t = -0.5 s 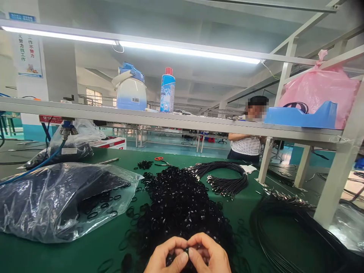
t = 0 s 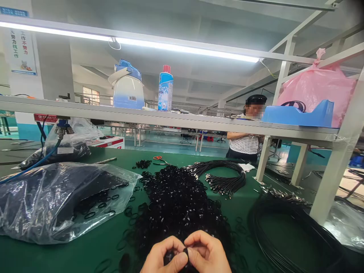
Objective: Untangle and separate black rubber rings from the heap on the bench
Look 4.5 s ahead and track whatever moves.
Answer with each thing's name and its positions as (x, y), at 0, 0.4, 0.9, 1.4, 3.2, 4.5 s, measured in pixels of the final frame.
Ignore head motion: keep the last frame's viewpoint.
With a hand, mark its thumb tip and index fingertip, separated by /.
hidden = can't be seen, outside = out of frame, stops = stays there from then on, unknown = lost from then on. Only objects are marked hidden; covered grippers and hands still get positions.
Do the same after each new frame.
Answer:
black rubber ring: (185, 251) (185, 256) (181, 266) (184, 255) (177, 246) (185, 252)
right hand: (185, 251)/(184, 248) (189, 252)/(185, 245) (203, 241)/(194, 243) (184, 261)/(177, 258) unknown

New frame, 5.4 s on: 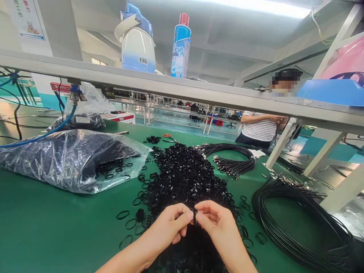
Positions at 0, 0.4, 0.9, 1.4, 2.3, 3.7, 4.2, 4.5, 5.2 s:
black rubber ring: hidden hidden hidden hidden hidden hidden (196, 219) (204, 209) (204, 210)
left hand: (195, 211)/(193, 225) (193, 210)/(193, 223) (197, 210)/(189, 223) (195, 210)/(191, 216) (191, 209)/(190, 196) (188, 203)/(190, 209) (197, 218)/(196, 223) (192, 206)/(185, 218) (189, 211)/(194, 206)
right hand: (197, 213)/(195, 209) (209, 207)/(204, 204) (195, 220)/(191, 223) (196, 217)/(193, 224) (195, 213)/(191, 212) (202, 207)/(197, 206) (196, 215)/(192, 216) (204, 205)/(201, 205) (205, 208)/(201, 205)

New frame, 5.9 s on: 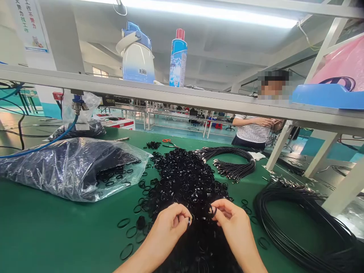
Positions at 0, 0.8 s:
black rubber ring: (212, 212) (234, 200)
left hand: (187, 219)/(192, 223) (185, 215)/(196, 212)
right hand: (212, 210)/(209, 211) (234, 199)/(229, 198)

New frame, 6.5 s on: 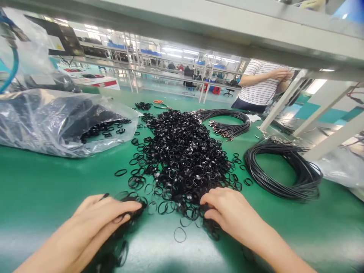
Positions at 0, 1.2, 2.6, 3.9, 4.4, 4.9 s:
tangled bunch of black rubber rings: (130, 212) (175, 170) hidden (165, 159) (171, 159) (172, 155)
left hand: (129, 218)/(143, 206) (181, 145)/(181, 160) (188, 168)/(188, 172) (164, 135)/(180, 150) (180, 155)/(179, 160) (177, 155)/(181, 153)
right hand: (209, 210)/(204, 209) (186, 157)/(186, 157) (196, 167)/(185, 164) unknown

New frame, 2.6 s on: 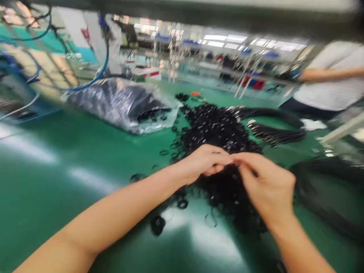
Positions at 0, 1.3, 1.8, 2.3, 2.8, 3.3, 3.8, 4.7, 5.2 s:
tangled bunch of black rubber rings: hidden (208, 153) (214, 154) (214, 151) (231, 161) (223, 157) hidden hidden hidden
black rubber ring: hidden hidden hidden hidden hidden (243, 163) (232, 166) hidden hidden
left hand: (232, 167)/(231, 170) (211, 131)/(221, 147) (224, 152)/(220, 156) (221, 152)/(221, 151) (230, 160)/(228, 161) (227, 156)/(229, 160) (223, 154)/(225, 158) (207, 154)/(214, 145) (219, 147)/(219, 139)

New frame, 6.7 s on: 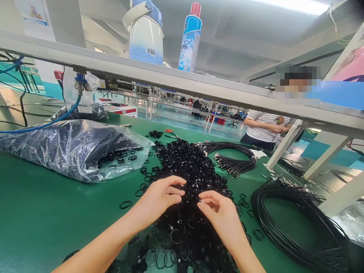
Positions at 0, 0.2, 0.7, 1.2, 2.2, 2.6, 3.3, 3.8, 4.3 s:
black rubber ring: hidden hidden hidden hidden (187, 202) (185, 204) (186, 207) (183, 206) (176, 201)
black rubber ring: hidden hidden hidden hidden (196, 205) (192, 205) (195, 212) (203, 211) (216, 202)
left hand: (181, 199)/(187, 185) (177, 196)/(183, 183) (174, 193)/(186, 186) (177, 197)/(188, 195) (185, 200)/(190, 206) (188, 202)/(193, 202) (184, 205)/(190, 203) (182, 205)/(190, 208) (173, 201)/(187, 198)
right hand: (200, 202)/(198, 199) (200, 206)/(197, 203) (177, 245)/(177, 238) (191, 211)/(192, 213) (198, 202)/(199, 200) (197, 200)/(194, 195) (191, 207)/(190, 212) (198, 211)/(199, 214) (216, 201)/(211, 198)

